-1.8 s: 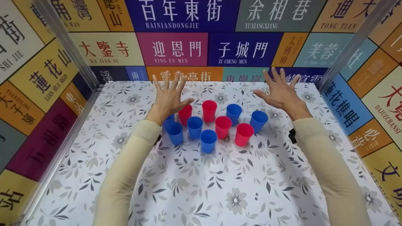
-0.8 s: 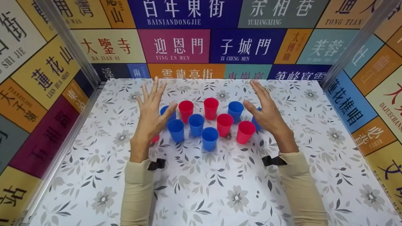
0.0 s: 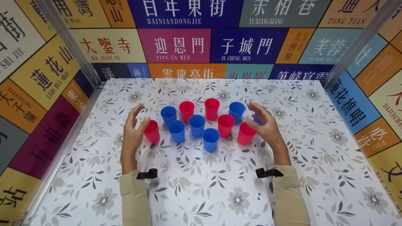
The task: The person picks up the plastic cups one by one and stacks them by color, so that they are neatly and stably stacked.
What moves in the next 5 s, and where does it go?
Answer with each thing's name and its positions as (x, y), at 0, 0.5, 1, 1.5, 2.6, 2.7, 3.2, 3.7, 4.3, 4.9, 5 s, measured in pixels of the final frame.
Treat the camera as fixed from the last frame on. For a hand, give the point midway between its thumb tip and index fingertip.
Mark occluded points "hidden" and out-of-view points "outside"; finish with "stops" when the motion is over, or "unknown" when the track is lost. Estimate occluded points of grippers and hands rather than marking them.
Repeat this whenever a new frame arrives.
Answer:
red plastic cup: (246, 134) (246, 134) (247, 133) (246, 134) (243, 125) (243, 124) (235, 124) (219, 117) (190, 108) (165, 109) (161, 110)
left hand: (149, 108) (148, 117) (155, 122) (156, 122) (156, 123) stops
right hand: (252, 109) (245, 116) (249, 124) (249, 128) (247, 119) (247, 119) (240, 118) (225, 111) (193, 101) (167, 102) (164, 103)

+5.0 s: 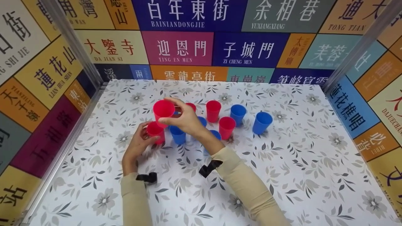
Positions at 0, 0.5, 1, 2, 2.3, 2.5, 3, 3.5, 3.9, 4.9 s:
red plastic cup: (164, 112) (158, 118) (154, 120) (156, 129) stops
right hand: (167, 105) (160, 110) (155, 112) (178, 99) (199, 97) (213, 100) (225, 105) (229, 110) (230, 113) (227, 118)

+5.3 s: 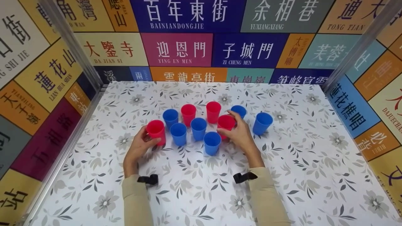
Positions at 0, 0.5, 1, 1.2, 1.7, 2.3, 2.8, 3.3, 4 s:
red plastic cup: (225, 126) (226, 120) (210, 122) (204, 121) (188, 120) (173, 119) (161, 116) (155, 117) (154, 129)
right hand: (226, 116) (227, 111) (210, 113) (204, 112) (190, 110) (174, 110) (162, 108) (155, 109) (158, 110)

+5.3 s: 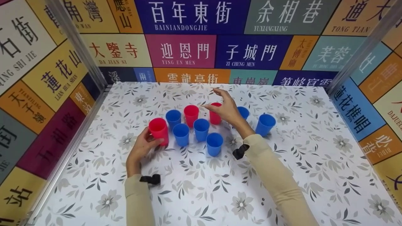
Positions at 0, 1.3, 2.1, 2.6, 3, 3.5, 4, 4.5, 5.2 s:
red plastic cup: (215, 114) (216, 113) (217, 110) (216, 101) (212, 96) (201, 96) (183, 96) (162, 102) (156, 116)
right hand: (213, 95) (219, 104) (220, 101) (217, 92) (213, 88) (201, 88) (183, 86) (162, 92) (157, 107)

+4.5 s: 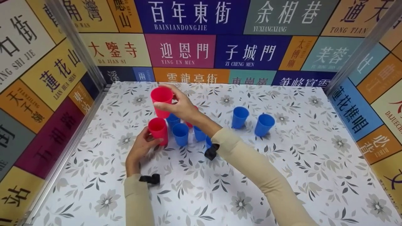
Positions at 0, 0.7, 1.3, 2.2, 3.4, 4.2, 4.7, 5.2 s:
red plastic cup: (162, 101) (156, 115) (157, 125) stops
red plastic cup: (190, 122) (190, 122) (190, 122) (190, 122) (188, 115) (189, 113) (187, 105) (181, 101)
right hand: (162, 92) (156, 107) (164, 104) (190, 90) (194, 105) (194, 105) (191, 98) (184, 93)

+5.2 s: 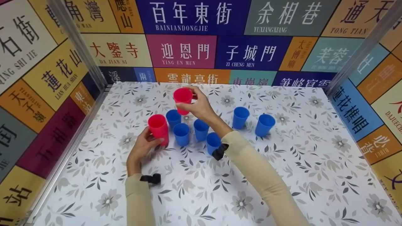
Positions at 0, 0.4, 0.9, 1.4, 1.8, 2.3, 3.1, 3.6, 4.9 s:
red plastic cup: (161, 139) (162, 139) (161, 139) (161, 140) (162, 139) (161, 139) (159, 139) (158, 138) (153, 137)
red plastic cup: (183, 100) (170, 101) (156, 105) (157, 112) (157, 122) (156, 122) (154, 122) (152, 121) (148, 119)
left hand: (165, 128) (165, 128) (165, 128) (165, 129) (165, 129) (164, 128) (162, 128) (161, 128) (152, 122)
right hand: (185, 93) (172, 92) (157, 97) (159, 104) (163, 103) (181, 101) (226, 104) (253, 100) (271, 113)

